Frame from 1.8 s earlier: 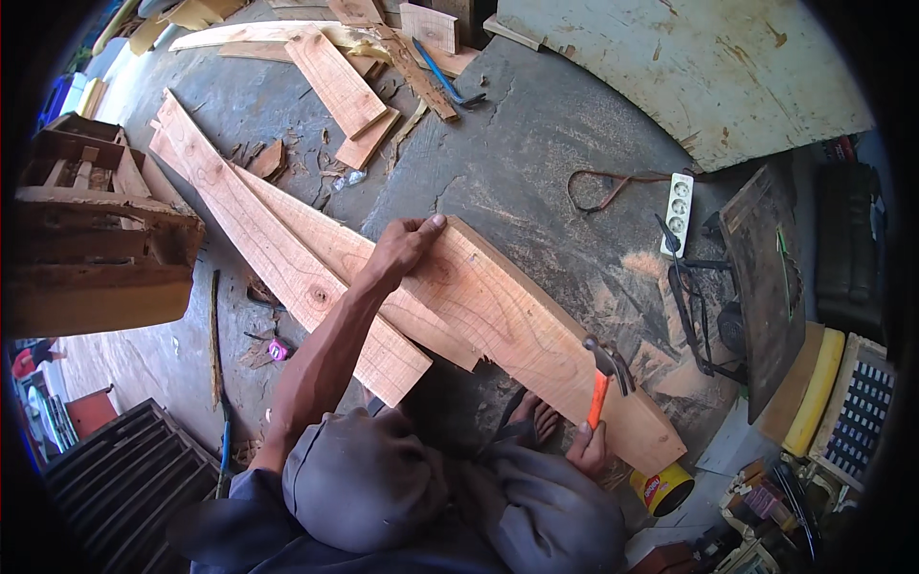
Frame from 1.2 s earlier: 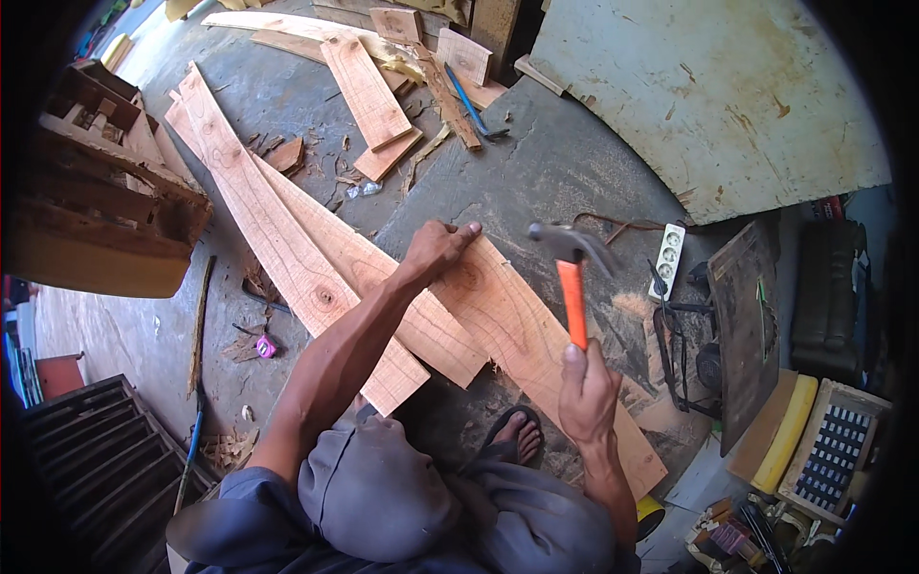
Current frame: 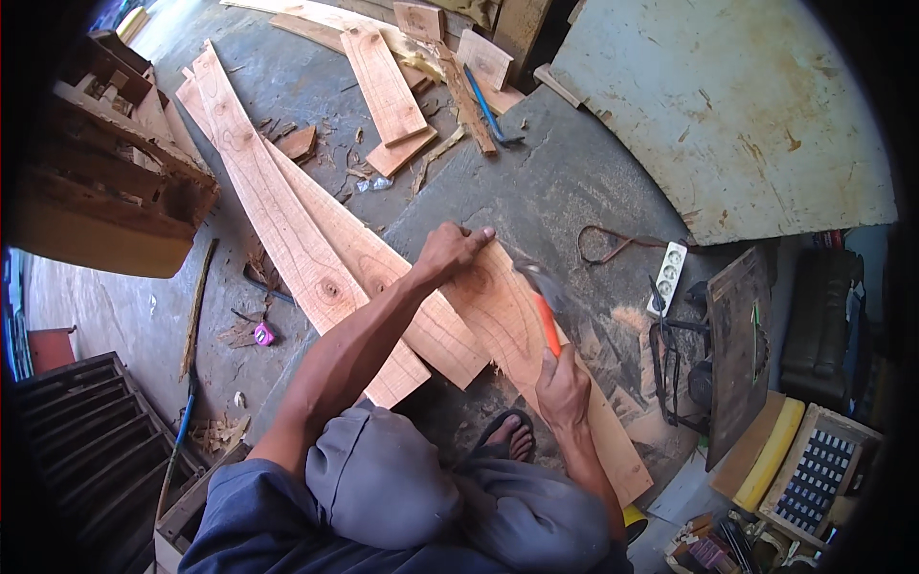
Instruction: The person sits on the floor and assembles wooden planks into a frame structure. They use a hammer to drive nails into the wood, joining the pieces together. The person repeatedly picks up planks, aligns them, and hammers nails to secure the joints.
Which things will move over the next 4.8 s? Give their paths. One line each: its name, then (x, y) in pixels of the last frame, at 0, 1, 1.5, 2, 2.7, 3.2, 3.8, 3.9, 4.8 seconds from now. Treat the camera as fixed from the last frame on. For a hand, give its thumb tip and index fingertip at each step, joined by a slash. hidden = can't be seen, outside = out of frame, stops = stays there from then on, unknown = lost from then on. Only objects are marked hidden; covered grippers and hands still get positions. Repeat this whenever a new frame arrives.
claw hammer with orange handle: (546, 319) (561, 305) (584, 314) (629, 336) stops
L-shaped joined wooden boards: (528, 352) (536, 353) (541, 350) (533, 356) (568, 343) (582, 336) stops
long wooden plank: (281, 230) (281, 230) (281, 230) (281, 230) (278, 212) (315, 165) (317, 169) (315, 169) (323, 167)
left hand: (490, 239)/(469, 256) (497, 233)/(476, 253) (505, 230)/(483, 247) (492, 235)/(475, 254) (329, 395)/(368, 355) (416, 265)/(435, 253) (411, 263)/(432, 255) (409, 267)/(430, 257) (418, 253)/(442, 242)
right hand: (550, 354)/(552, 365) (558, 347)/(565, 355) (587, 342)/(593, 355) (543, 432)/(573, 392) (583, 426)/(594, 381) (601, 418)/(610, 366) (592, 410)/(609, 364) stops

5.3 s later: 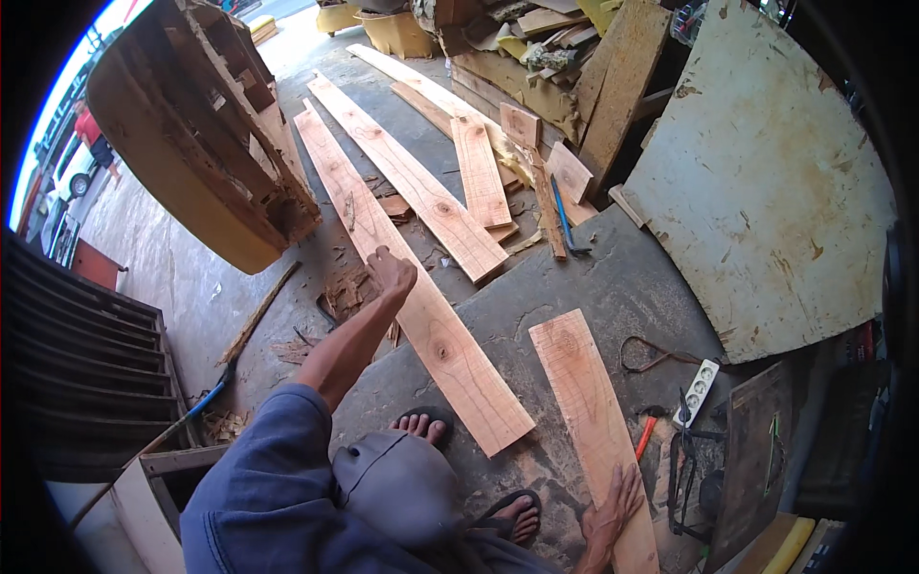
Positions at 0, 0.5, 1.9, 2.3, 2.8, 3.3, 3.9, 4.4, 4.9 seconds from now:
L-shaped joined wooden boards: (599, 430) (604, 428) (578, 507) (577, 499) (570, 497) (553, 484) (558, 450) stops
long wooden plank: (385, 251) (398, 247) (549, 269) (608, 319) (573, 301) (519, 258) (508, 266) (542, 261) (509, 223)
left hand: (402, 261)/(385, 252) (428, 267)/(412, 270) (553, 299)/(550, 282) (593, 330)/(594, 313) (595, 328)/(595, 310) (600, 328)/(599, 317) (569, 329)/(568, 325) (565, 333)/(566, 320) (555, 341)/(558, 334)
right hand: (597, 509)/(621, 466) (603, 503)/(627, 460) outside/(585, 555) (559, 560)/(585, 541) (551, 550)/(576, 534) (521, 551)/(546, 538) outside/(484, 569) (584, 509)/(604, 497) (636, 371)/(629, 390)

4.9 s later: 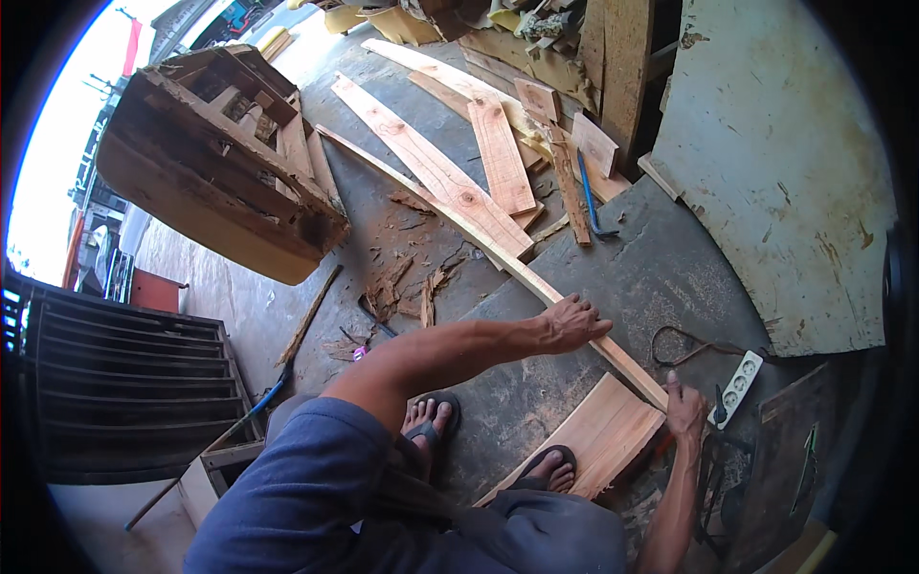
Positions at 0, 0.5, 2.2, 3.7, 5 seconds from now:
long wooden plank: (485, 244) (480, 240) (529, 245) (564, 258) (553, 261)
left hand: (591, 335)/(595, 327) (589, 336)/(596, 328) (477, 221)/(475, 209) (618, 346)/(669, 326) (684, 450)/(694, 449)
right hand: (675, 371)/(670, 388) (657, 385)/(665, 389) (651, 360)/(665, 345) outside outside

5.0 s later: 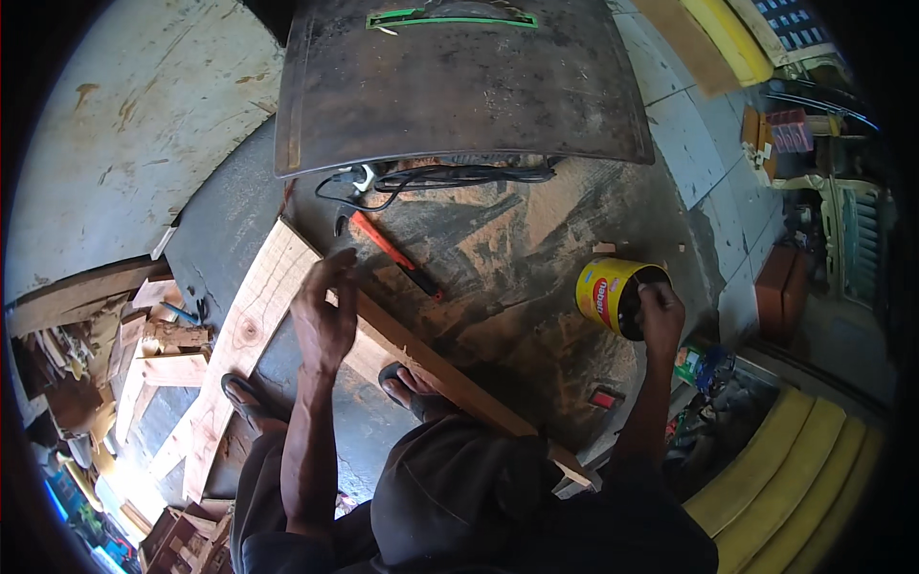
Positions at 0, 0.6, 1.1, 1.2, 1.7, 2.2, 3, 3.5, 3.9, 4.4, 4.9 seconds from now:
claw hammer with orange handle: (382, 245) (382, 245) (387, 236) (363, 238) (272, 219) (229, 226) (288, 204) (287, 252) (298, 220) (293, 236) (347, 215)
long wooden plank: (230, 366) (230, 366) (230, 366) (230, 366) (230, 366) (230, 366) (230, 366) (229, 378) (231, 375) (232, 374) (239, 389)
small metal nails: hidden hidden (215, 240) (223, 239) (229, 263) (230, 240) (232, 259) hidden hidden hidden hidden
left hand: (352, 276)/(355, 256) (394, 278)/(387, 264) (221, 240)/(220, 238) (223, 240)/(223, 238) (228, 265)/(231, 261) (232, 241)/(228, 238) (233, 271)/(230, 263) (250, 285)/(244, 276) (258, 283)/(245, 270) (257, 282)/(255, 276) (257, 295)/(262, 303)
right hand: (643, 291)/(641, 292) (456, 272)/(464, 270) (423, 267)/(425, 260) (398, 260)/(399, 255) (302, 239)/(307, 237) (242, 237)/(235, 220) (300, 230)/(311, 215) (304, 266)/(317, 257) (309, 248)/(328, 244) (311, 244)/(312, 230) (366, 236)/(380, 228)

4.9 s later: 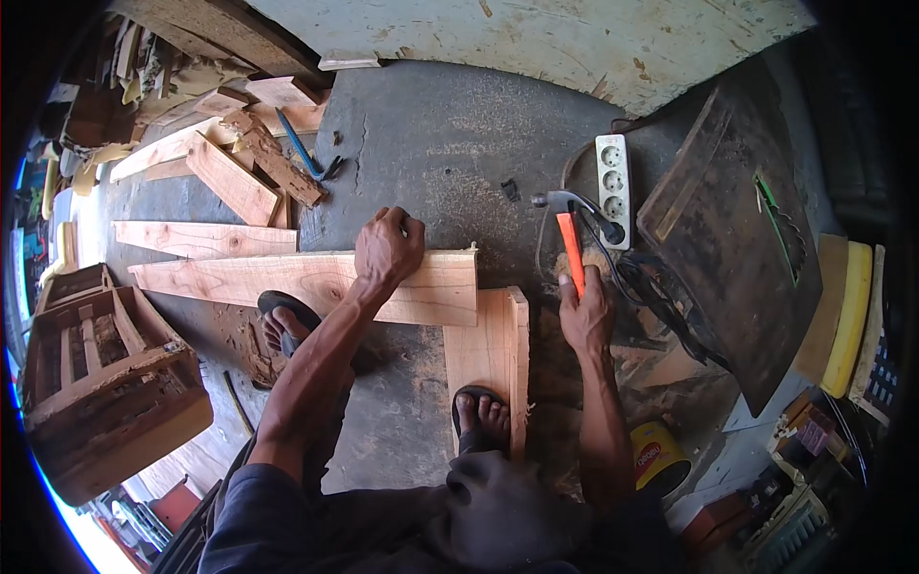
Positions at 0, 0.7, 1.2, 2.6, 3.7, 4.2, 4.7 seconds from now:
claw hammer with orange handle: (570, 248) (571, 318) (558, 337) (504, 421) (492, 423) (486, 407) (497, 428)
long wooden plank: (302, 278) (293, 313) (293, 315) (306, 315) stops
left hand: (414, 220)/(407, 228) (416, 265)/(414, 261) (423, 261)/(422, 255) (474, 344)/(483, 330) (474, 348)/(476, 346) (469, 350)/(478, 348) (447, 324)/(450, 294)
right hand: (566, 279)/(580, 283) (553, 354)/(560, 359) (540, 375)/(547, 381) (484, 445)/(479, 449) (474, 449)/(480, 448) (477, 432)/(492, 425) (480, 447)/(490, 439)

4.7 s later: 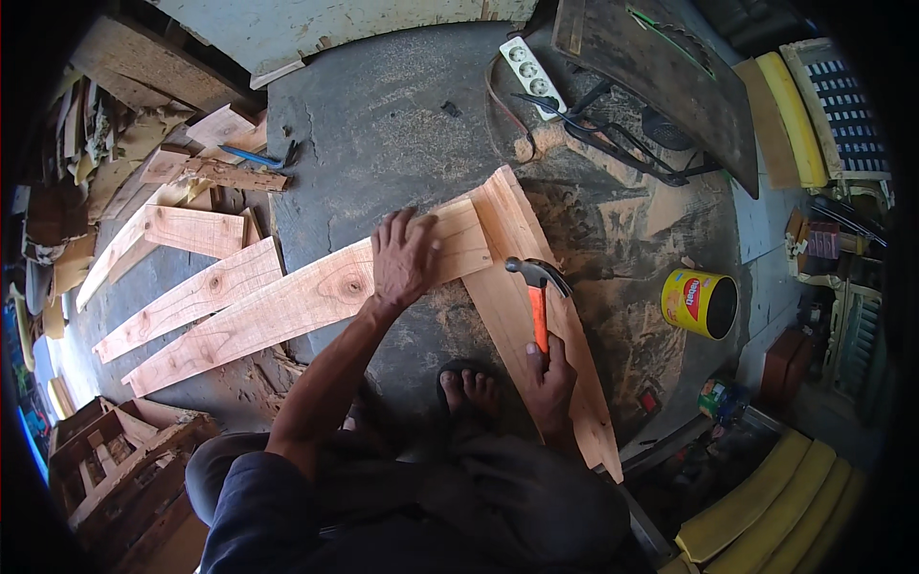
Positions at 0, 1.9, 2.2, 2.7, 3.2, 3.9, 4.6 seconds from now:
claw hammer with orange handle: (538, 317) (538, 275) (539, 314) (521, 333) (548, 281) (513, 267) (524, 272)
L-shaped joined wooden boards: (546, 316) (546, 316) (546, 316) (546, 316) (623, 311) (614, 295) (614, 295)
long wooden plank: (306, 300) (303, 295) (302, 302) (301, 306) (293, 311) stops
left hand: (443, 242)/(433, 215) (428, 233)/(417, 223) (434, 234)/(441, 209) (442, 226)/(442, 216) (404, 224)/(398, 220) (407, 237)/(404, 224) (440, 221)/(440, 212)
right hand: (532, 345)/(538, 335) (533, 322)/(539, 309) (536, 347)/(537, 341) (506, 359)/(511, 357) (536, 307)/(551, 290) (517, 298)/(523, 299) (524, 301)/(526, 302)

